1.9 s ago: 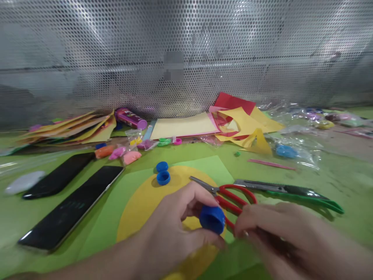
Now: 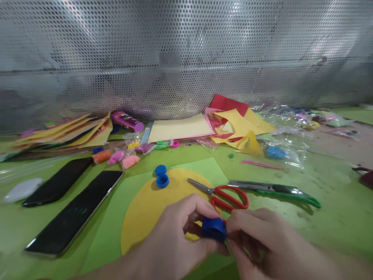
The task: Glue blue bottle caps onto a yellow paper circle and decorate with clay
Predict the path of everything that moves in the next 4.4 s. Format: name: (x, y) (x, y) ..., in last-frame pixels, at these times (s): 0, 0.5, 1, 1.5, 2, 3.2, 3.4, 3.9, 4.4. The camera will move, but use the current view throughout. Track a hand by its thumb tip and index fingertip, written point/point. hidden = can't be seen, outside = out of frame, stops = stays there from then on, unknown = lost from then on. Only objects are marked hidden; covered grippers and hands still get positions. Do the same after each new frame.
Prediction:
blue bottle cap: (213, 229) (208, 226) (219, 242) (215, 237) (197, 209) (196, 183) stops
green utility knife: (276, 191) (276, 191) (276, 191) (276, 191) (276, 191) (222, 195) (224, 200) (226, 204) (227, 207)
left hand: (223, 245)/(213, 221) (212, 235)/(217, 224) (222, 244)/(213, 246) (229, 250)/(212, 239) (203, 217)/(205, 201) (194, 184)/(199, 176) (195, 183)/(200, 177) (196, 186)/(202, 175) (199, 185)/(203, 176)
right hand: (240, 231)/(235, 251) (234, 237)/(231, 254) (254, 261)/(272, 268) (248, 255)/(258, 272) (296, 274)/outside (201, 169)/(208, 189) (202, 172)/(210, 192) (205, 179)/(211, 199) (204, 180)/(210, 201)

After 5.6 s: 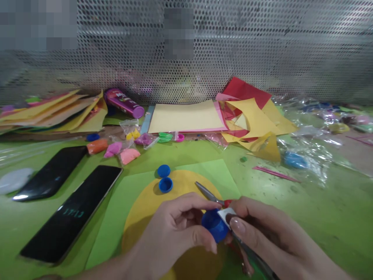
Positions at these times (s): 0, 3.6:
blue bottle cap: (214, 226) (182, 254)
red-handled scissors: (223, 204) (252, 194)
left hand: (224, 245)/(220, 210) (194, 109)/(168, 127)
right hand: (227, 217)/(228, 240) (282, 225)/(246, 189)

